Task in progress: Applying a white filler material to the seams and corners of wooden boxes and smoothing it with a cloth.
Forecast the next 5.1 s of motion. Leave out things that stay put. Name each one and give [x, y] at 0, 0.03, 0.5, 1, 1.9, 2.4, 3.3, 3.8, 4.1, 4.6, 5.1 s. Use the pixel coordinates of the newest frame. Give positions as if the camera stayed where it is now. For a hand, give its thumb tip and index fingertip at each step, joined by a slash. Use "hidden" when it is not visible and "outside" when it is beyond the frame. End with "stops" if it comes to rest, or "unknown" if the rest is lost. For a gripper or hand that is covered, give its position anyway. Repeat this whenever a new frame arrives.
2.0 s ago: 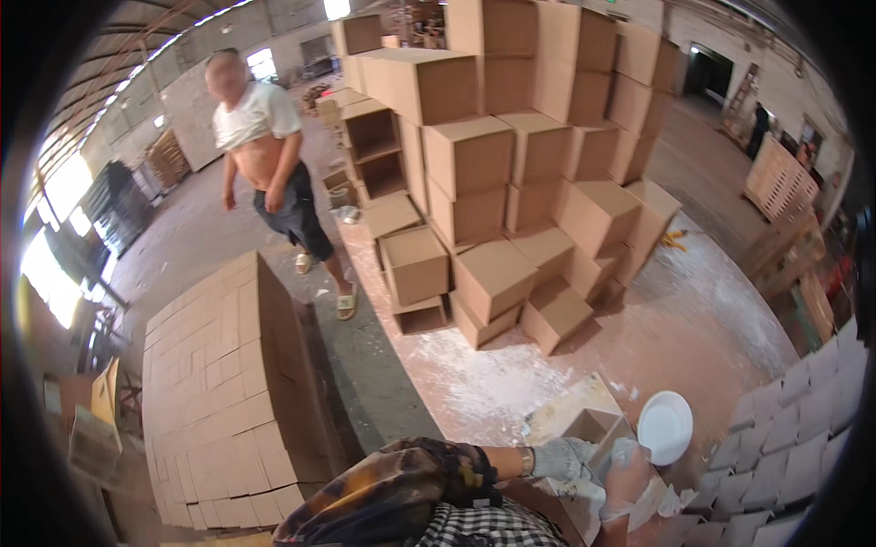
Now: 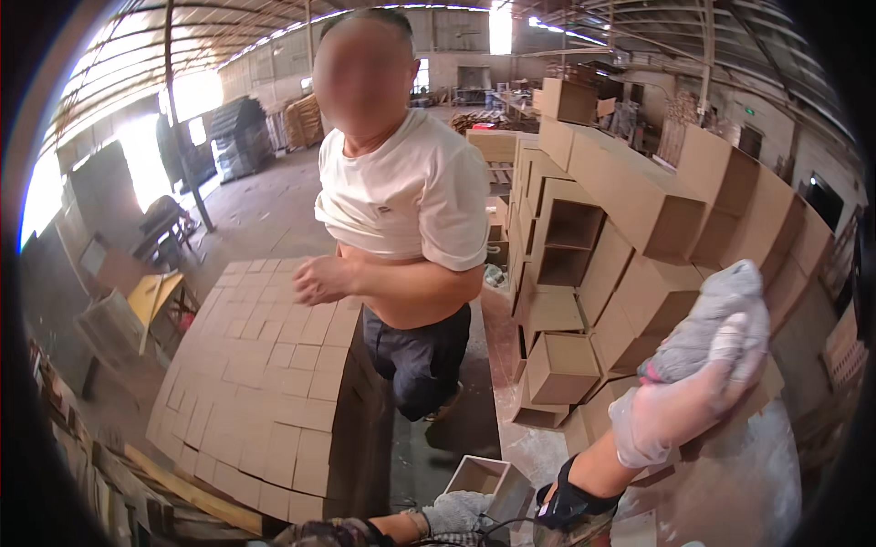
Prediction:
white-coated wooden box: [489, 492] [492, 492] [461, 457] [417, 403] [557, 515] outside outside outside stops
gray wiping cloth: [709, 321] [695, 322] [807, 316] outside [496, 420] outside outside outside outside stops
left hand: [495, 518]/[497, 500] [497, 521]/[501, 504] outside [432, 448]/[444, 427] [417, 421]/[435, 411] outside outside outside outside outside outside
right hand: [744, 316]/[747, 280] [737, 311]/[738, 277] [822, 313]/[820, 275] outside [491, 419]/[494, 407] outside outside outside outside outside outside

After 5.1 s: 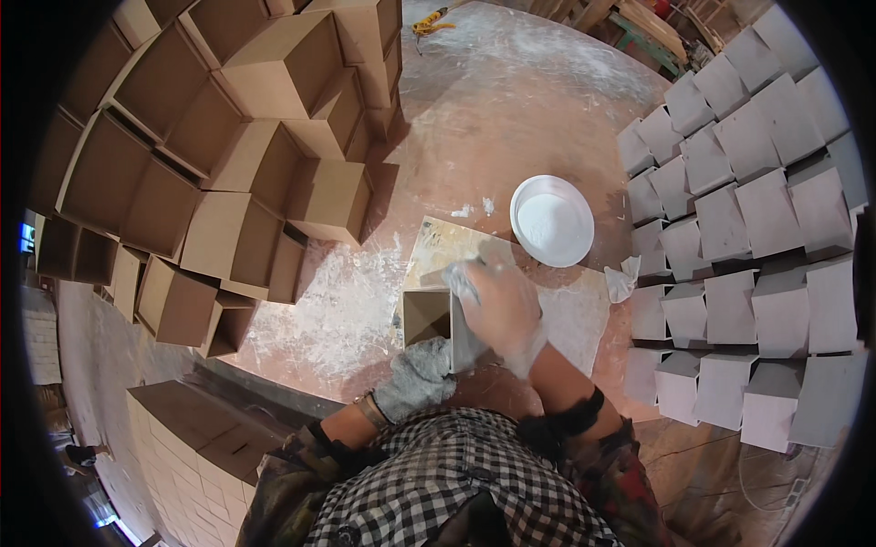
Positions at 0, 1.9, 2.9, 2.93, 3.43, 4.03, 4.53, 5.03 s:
white-coated wooden box: [441, 325] [446, 325] [453, 327] [453, 326] [444, 320] [445, 322] [441, 318] [452, 300]
gray wiping cloth: [463, 280] [485, 352] [500, 363] [496, 372] [486, 290] [473, 281] [462, 285] [560, 364]
left hand: [458, 378]/[466, 356] [456, 373]/[458, 348] [456, 376]/[454, 350] [455, 376]/[453, 350] [457, 373]/[459, 348] [460, 374]/[463, 349] [458, 368]/[463, 344] [456, 360]/[450, 337]
right hand: [465, 297]/[461, 280] [489, 364]/[482, 352] [506, 366]/[504, 354] [504, 377]/[501, 365] [481, 317]/[477, 301] [466, 310]/[465, 290] [461, 306]/[458, 296] [556, 360]/[557, 348]

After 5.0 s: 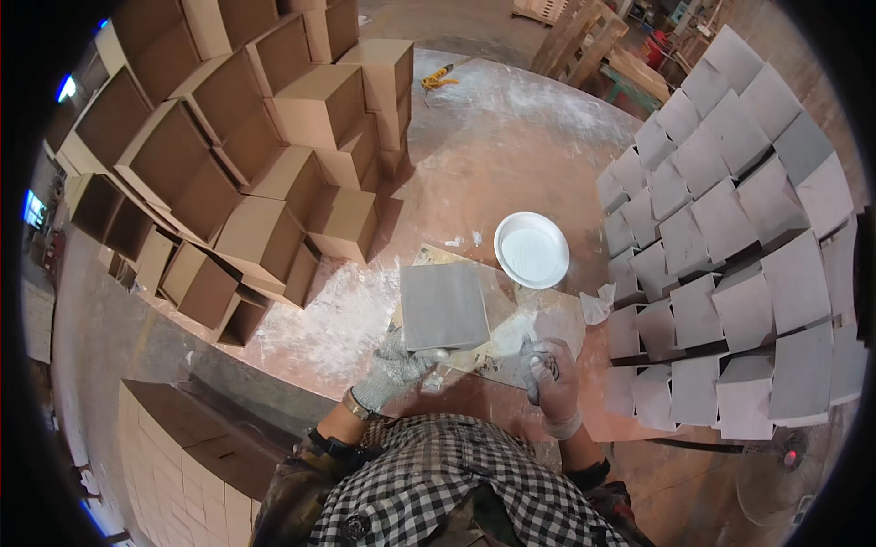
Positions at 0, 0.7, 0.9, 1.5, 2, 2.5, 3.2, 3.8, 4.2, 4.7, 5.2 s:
white-coated wooden box: [443, 306] [433, 326] [424, 324] [434, 310] [444, 320] [440, 317] [444, 313] [425, 313] [402, 322] [424, 335] [412, 332]
gray wiping cloth: [537, 366] [474, 306] [474, 346] [510, 339] [522, 307] [489, 287] [497, 269] [545, 319] [538, 320] [501, 368] [575, 345]
left hand: [443, 358]/[440, 340] [441, 379]/[427, 353] [443, 370]/[435, 347] [440, 333]/[438, 317] [445, 333]/[446, 321] [446, 322]/[446, 308] [450, 319]/[447, 305] [415, 341]/[416, 326] [404, 397]/[388, 362] [427, 407]/[414, 373] [373, 400]/[371, 332]
right hand: [533, 363]/[533, 352] [487, 319]/[477, 305] [481, 357]/[472, 347] [503, 334]/[502, 323] [516, 307]/[520, 294] [481, 291]/[487, 281] [494, 277]/[501, 266] [549, 313]/[553, 301] [542, 311]/[542, 299] [491, 373]/[498, 361] [596, 328]/[578, 314]

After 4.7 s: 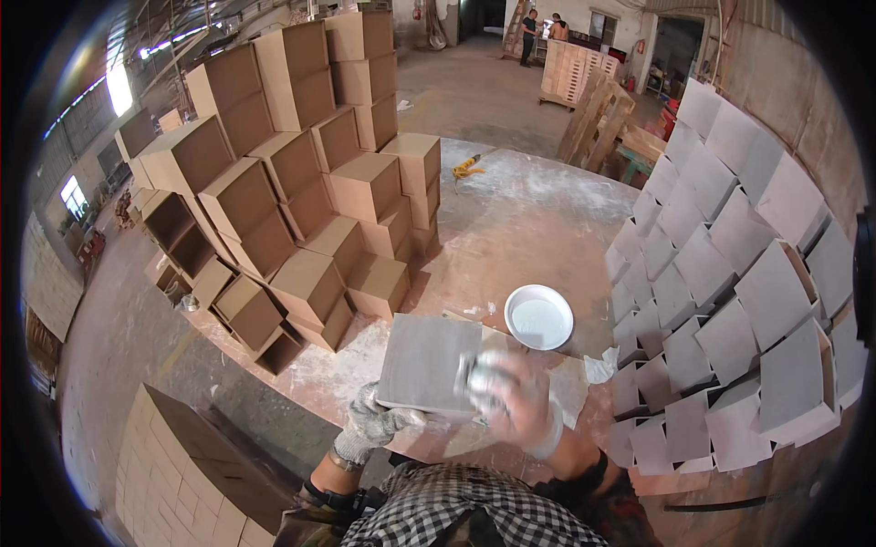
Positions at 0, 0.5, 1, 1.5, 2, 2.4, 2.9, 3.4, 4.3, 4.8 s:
white-coated wooden box: [430, 365] [420, 362] [428, 366] [439, 358] [438, 332] [445, 347] [444, 368] [457, 368] [467, 371] [465, 351]
gray wiping cloth: [482, 382] [553, 375] [528, 355] [500, 366] [519, 405] [545, 396] [483, 325] [527, 379] [550, 416] [560, 423]
left hand: [425, 421]/[419, 395] [380, 404]/[388, 359] [421, 429]/[414, 407] [440, 421]/[431, 408] [443, 385]/[437, 372] [447, 401]/[455, 384] [460, 418]/[466, 400] [462, 406]/[466, 397] [419, 381]/[438, 371] [442, 359]/[444, 352]
right hand: [476, 388]/[478, 372] [570, 359]/[555, 348] [531, 353]/[531, 333] [496, 379]/[497, 363] [506, 424]/[511, 411] [544, 390]/[545, 378] [486, 335]/[486, 321] [524, 369]/[519, 363] [549, 408]/[546, 402] [561, 415]/[557, 412]

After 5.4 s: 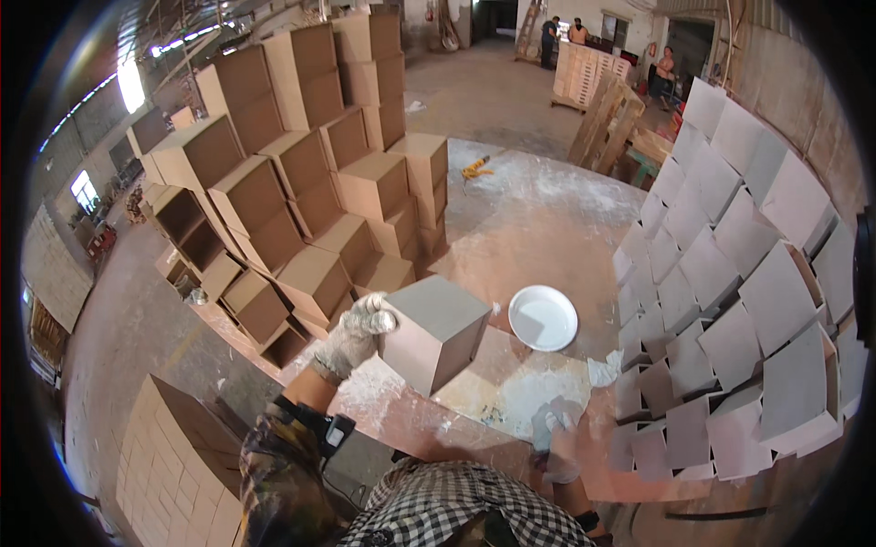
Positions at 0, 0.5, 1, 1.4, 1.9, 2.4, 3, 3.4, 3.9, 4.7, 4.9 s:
white-coated wooden box: [434, 332] [434, 298] [488, 267] [607, 229] [838, 230] [846, 278] [833, 265] [836, 274] [850, 261] [839, 262] [839, 271]
gray wiping cloth: [550, 424] [553, 434] [555, 455] [535, 460] [570, 451] [589, 468] [588, 466] [590, 466] [588, 468] [584, 470] [589, 478]
left hand: [397, 317]/[396, 316] [371, 308]/[394, 289] [437, 266]/[445, 256] [575, 281]/[580, 256] [819, 270]/[817, 234] unknown
right hand: [550, 416]/[551, 411] [551, 428]/[553, 422] [547, 445]/[547, 443] [541, 457]/[542, 447] [576, 443]/[574, 436] [596, 463]/[594, 456] [594, 462]/[591, 454] [596, 462]/[593, 455] [599, 468]/[596, 463] stops

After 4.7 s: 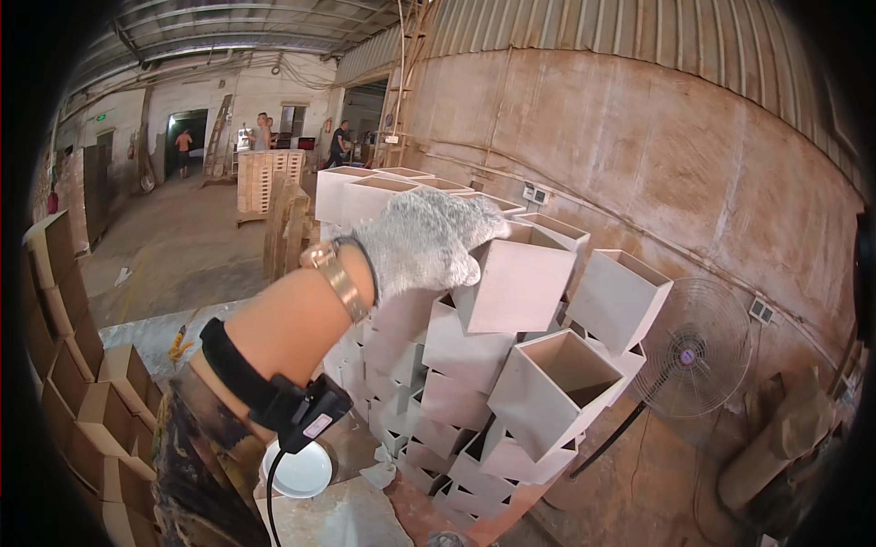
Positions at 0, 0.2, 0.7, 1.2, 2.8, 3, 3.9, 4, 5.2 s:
gray wiping cloth: [446, 540] [457, 541] hidden hidden outside outside hidden hidden outside
plain brown wooden box: [126, 372] [126, 372] [126, 372] [126, 372] [126, 372] [126, 372] [153, 370] [153, 370] outside
left hand: [471, 268]/[503, 226] [478, 271]/[494, 238] [466, 176]/[468, 165] [393, 450]/[398, 442] [143, 513]/[136, 503] [145, 455]/[128, 432] [149, 363]/[137, 348] [148, 361]/[135, 346] outside
right hand: [448, 534]/[441, 532] [453, 534]/[446, 533] [458, 537]/[451, 535] [464, 540]/[458, 539] [347, 540]/[339, 545] [348, 536]/[341, 545] [351, 538]/[346, 535] [354, 538]/[348, 536] outside

